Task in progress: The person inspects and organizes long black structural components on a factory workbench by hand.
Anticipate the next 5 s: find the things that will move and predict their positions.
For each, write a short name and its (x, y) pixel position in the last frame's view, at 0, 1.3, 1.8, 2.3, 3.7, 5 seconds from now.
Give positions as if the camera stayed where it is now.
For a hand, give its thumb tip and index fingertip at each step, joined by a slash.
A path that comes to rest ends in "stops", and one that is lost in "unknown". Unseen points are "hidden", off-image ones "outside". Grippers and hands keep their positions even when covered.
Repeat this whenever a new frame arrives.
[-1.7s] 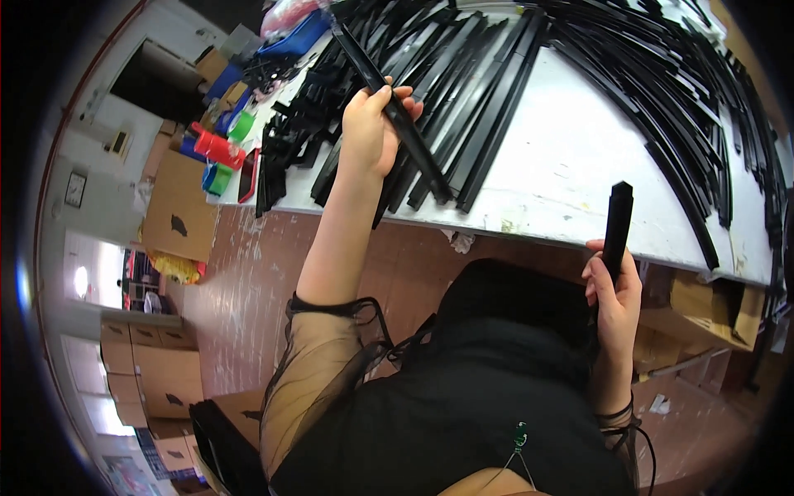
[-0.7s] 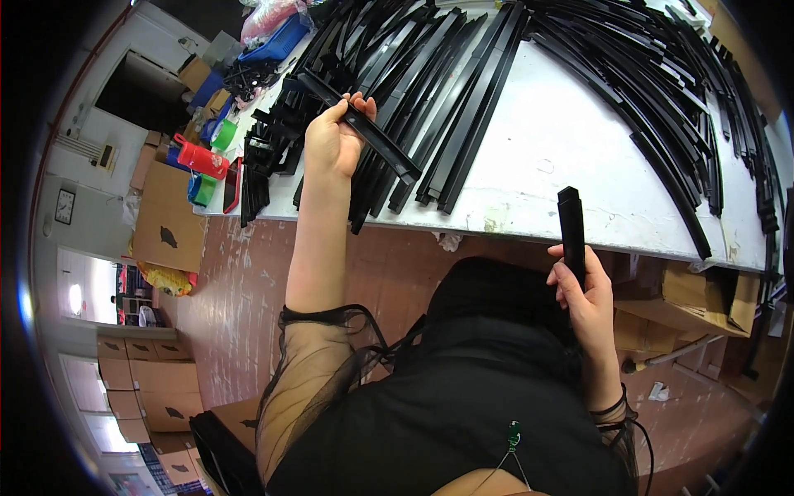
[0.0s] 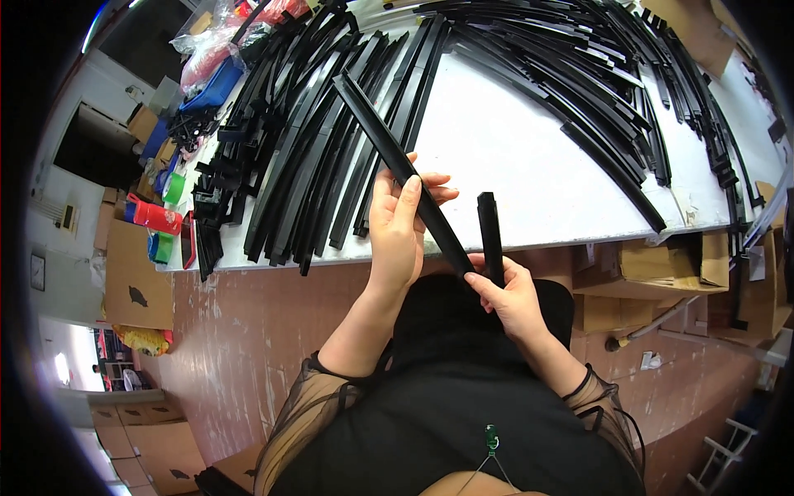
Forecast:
long black plastic strip: (404, 174) (441, 183) (443, 178) (441, 180) (467, 214) (475, 168)
short black plastic strip: (493, 248) (507, 246) (507, 242) (506, 246) (518, 261) (529, 257)
left hand: (409, 179)/(412, 158) (229, 492)/outside outside outside outside (483, 171)/(467, 152)
right hand: (469, 276)/(464, 262) (484, 263)/(475, 260) (483, 260)/(474, 259) (480, 265)/(475, 262) (490, 277)/(492, 258) (504, 271)/(493, 264)

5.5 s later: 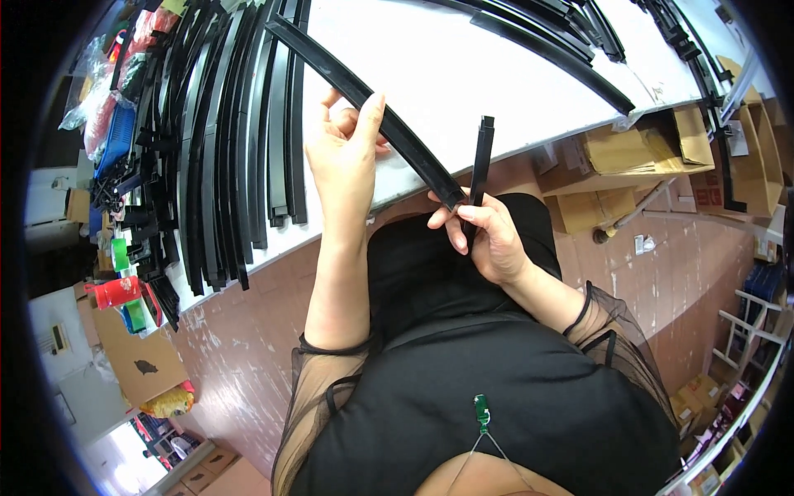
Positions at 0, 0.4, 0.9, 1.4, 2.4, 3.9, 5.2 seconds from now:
long black plastic strip: (372, 109) (365, 105) (355, 106) (348, 107) (337, 129) (349, 123) (345, 138)
short black plastic strip: (479, 180) (478, 178) (476, 177) (479, 173) (514, 179) (500, 167) (515, 81)
left hand: (382, 99)/(353, 87) (379, 98)/(348, 88) (371, 104)/(337, 96) (356, 104)/(334, 89) (331, 111)/(333, 89) (327, 108)/(325, 88) (323, 117)/(312, 104)
right hand: (465, 207)/(433, 195) (464, 206)/(434, 193) (465, 205)/(432, 193) (465, 199)/(438, 190) (474, 200)/(470, 185) (471, 186)/(463, 180) (529, 105)/(531, 73)

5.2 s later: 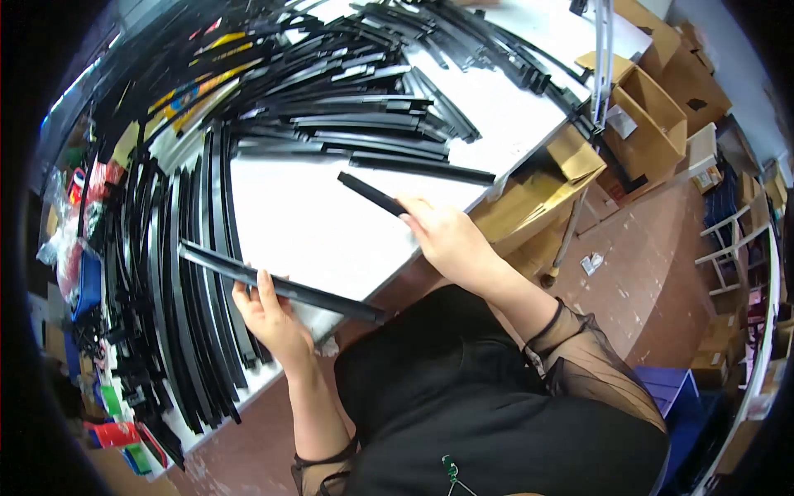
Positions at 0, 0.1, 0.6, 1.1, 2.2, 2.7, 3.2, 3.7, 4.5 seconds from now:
long black plastic strip: (283, 288) (282, 285) (279, 279) (275, 276) (287, 278) (279, 258) (279, 267) (282, 268) (130, 395)
short black plastic strip: (391, 205) (377, 180) (487, 59) (460, 49) (511, 96) (521, 83) (510, 83) (511, 83) (522, 83)
left hand: (262, 275)/(252, 265) (261, 276)/(251, 265) (270, 271)/(256, 260) (280, 274)/(264, 264) (279, 271)/(264, 260) (290, 264)/(274, 253) (284, 263)/(275, 255) (284, 264)/(274, 256) (124, 417)/(122, 414)
right hand: (408, 218)/(401, 192) (395, 193)/(393, 173) (481, 68)/(495, 50) (456, 57)/(473, 45) (505, 94)/(503, 96) (523, 92)/(520, 82) (520, 94)/(515, 84) (522, 95)/(515, 85) (533, 93)/(528, 84)

